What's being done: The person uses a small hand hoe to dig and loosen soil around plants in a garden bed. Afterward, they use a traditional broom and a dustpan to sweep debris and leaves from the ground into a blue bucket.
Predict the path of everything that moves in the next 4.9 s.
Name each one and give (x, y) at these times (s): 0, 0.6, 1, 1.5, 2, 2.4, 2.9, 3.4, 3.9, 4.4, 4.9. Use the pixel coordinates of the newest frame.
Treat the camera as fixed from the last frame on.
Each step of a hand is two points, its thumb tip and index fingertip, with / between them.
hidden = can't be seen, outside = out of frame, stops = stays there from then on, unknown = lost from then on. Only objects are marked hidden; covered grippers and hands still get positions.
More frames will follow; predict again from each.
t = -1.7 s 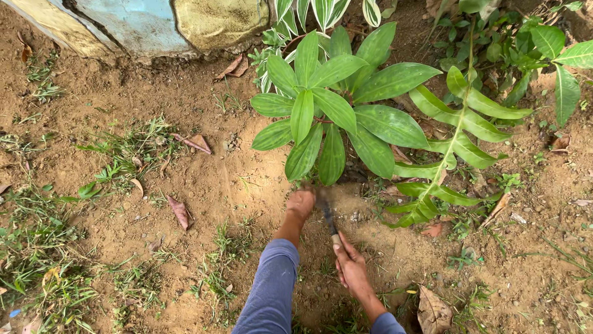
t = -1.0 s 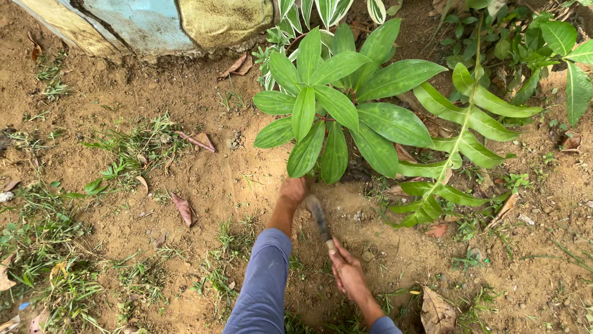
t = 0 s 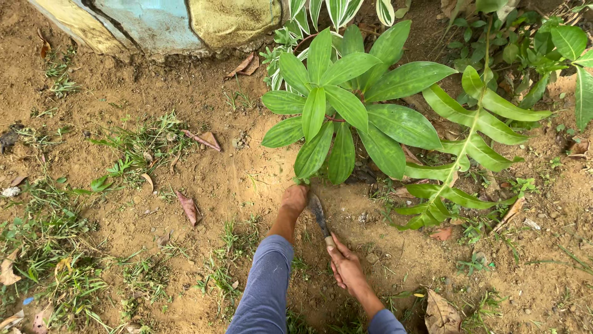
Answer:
small hand hoe with wooden handle: (325, 230) (341, 224) (343, 220) (344, 226) (330, 219) (333, 216) (337, 208) (331, 221) (319, 220) (324, 214) (322, 231)
left hand: (299, 193)/(301, 189) (294, 183)/(296, 193) (293, 186)/(293, 187) (304, 191)/(320, 180) (297, 177)/(301, 189) (297, 178)/(299, 189) (296, 181)/(298, 190) (297, 185)/(297, 188) (301, 188)/(300, 188) (294, 183)/(293, 187) (301, 199)/(297, 197)
right hand: (333, 248)/(334, 235) (341, 243)/(344, 226) (341, 240)/(345, 224) (350, 243)/(350, 228) (339, 235)/(339, 219) (341, 232)/(340, 217) (340, 226)/(341, 210) (339, 237)/(338, 223) (325, 229)/(319, 226) (331, 232)/(332, 215) (332, 243)/(328, 235)

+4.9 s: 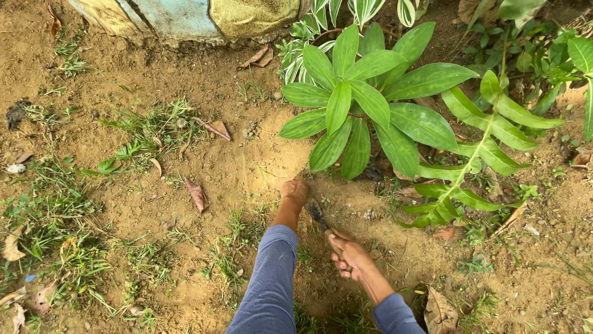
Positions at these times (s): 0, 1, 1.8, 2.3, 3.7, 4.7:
small hand hoe with wooden handle: (324, 225) (333, 217) (355, 223) (358, 218) (365, 208) (363, 199)
left hand: (303, 193)/(299, 191) (273, 183)/(267, 185) (314, 189)/(314, 175) (308, 177)/(306, 173) (314, 172)/(318, 160) (313, 160)/(316, 165)
right hand: (334, 238)/(329, 230) (336, 237)/(338, 219) (357, 239)/(363, 224) (359, 240)/(365, 224) (357, 227)/(360, 215) (355, 218)/(357, 206)

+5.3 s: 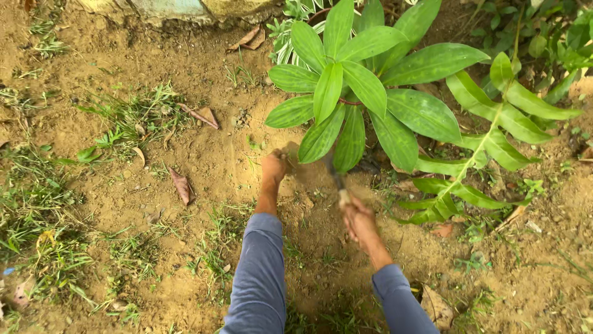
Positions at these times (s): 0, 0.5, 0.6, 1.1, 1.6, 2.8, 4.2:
small hand hoe with wooden handle: (341, 187) (342, 182) (320, 189) (341, 196) (347, 214) (383, 265) (384, 254)
left hand: (284, 153)/(284, 153) (289, 184)/(288, 180) (295, 190)/(291, 181) (294, 162)/(295, 165) (302, 157)/(305, 151) (323, 243)/(330, 227) (375, 204)/(369, 208)
right hand: (342, 206)/(345, 192) (335, 195)/(339, 183) (326, 200)/(328, 190) (343, 216)/(348, 200) (346, 233)/(353, 217) (381, 283)/(393, 267) (386, 270)/(385, 260)

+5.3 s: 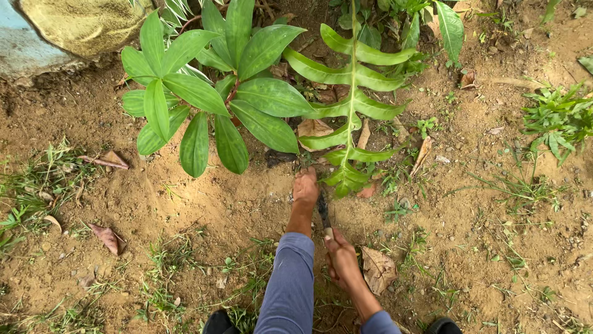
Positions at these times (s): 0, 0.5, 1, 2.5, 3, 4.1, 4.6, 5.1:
small hand hoe with wooden handle: (326, 225) (312, 225) (309, 217) (361, 231) (369, 236) (414, 257) (390, 245) (391, 252)
left hand: (310, 183)/(310, 173) (283, 185)/(284, 180) (290, 178)/(287, 179) (339, 209)/(340, 204) (353, 187)/(353, 180) (354, 230)/(351, 217) (349, 228)/(348, 211) (390, 212)/(388, 206)
right hand: (330, 240)/(331, 229) (319, 240)/(318, 231) (314, 229)/(316, 220) (367, 239)/(364, 243) (377, 248)/(370, 238) (411, 275)/(420, 261) (393, 255)/(388, 248) (394, 263)/(383, 255)

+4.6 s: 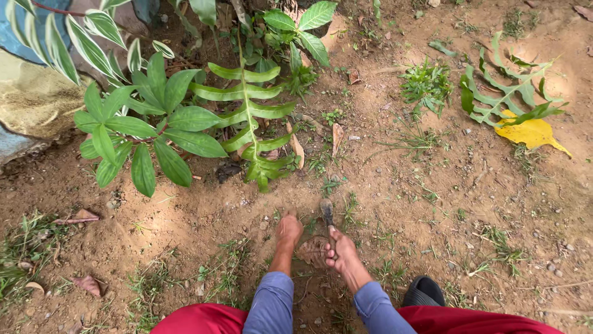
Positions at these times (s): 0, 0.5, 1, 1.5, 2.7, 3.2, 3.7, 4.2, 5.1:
small hand hoe with wooden handle: (330, 225) (329, 229) (332, 230) (330, 225) (309, 211) (281, 161) (260, 172) (141, 216) (47, 180)
left hand: (296, 222)/(292, 209) (326, 199)/(325, 195) (315, 193)/(312, 189) (318, 195)/(322, 189) (285, 193)/(277, 187) (285, 168)/(278, 163) (245, 197)/(248, 199) (138, 226)/(141, 225) (15, 238)/(42, 227)
right hand: (333, 231)/(330, 227) (333, 237)/(325, 234) (337, 242)/(337, 234) (334, 234)/(333, 229) (309, 222)/(316, 209) (281, 176)/(288, 163) (258, 178)/(259, 175) (152, 228)/(158, 230) (59, 192)/(69, 196)

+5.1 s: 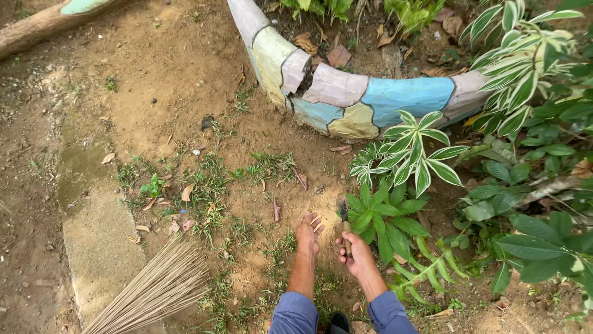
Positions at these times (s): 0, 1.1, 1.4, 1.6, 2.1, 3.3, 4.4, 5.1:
small hand hoe with wooden handle: (346, 221) (275, 235) (265, 250) (267, 267) outside (46, 314) (80, 299) (117, 282)
straw stick broom: (148, 292) (148, 292) (148, 292) (148, 292) (148, 292) (148, 292) (148, 292) (182, 266)
left hand: (307, 211)/(313, 209) (219, 216)/(221, 210) (200, 228)/(204, 221) (201, 245)/(204, 241) (207, 319)/(211, 309) (67, 317)/(71, 315) (84, 316)/(86, 305) (121, 295)/(120, 285)
right hand: (345, 233)/(344, 233) (280, 245)/(277, 245) (270, 256)/(272, 255) (272, 274)/(272, 274) outside outside/(68, 325) (122, 318)/(125, 318) (131, 327)/(140, 327)

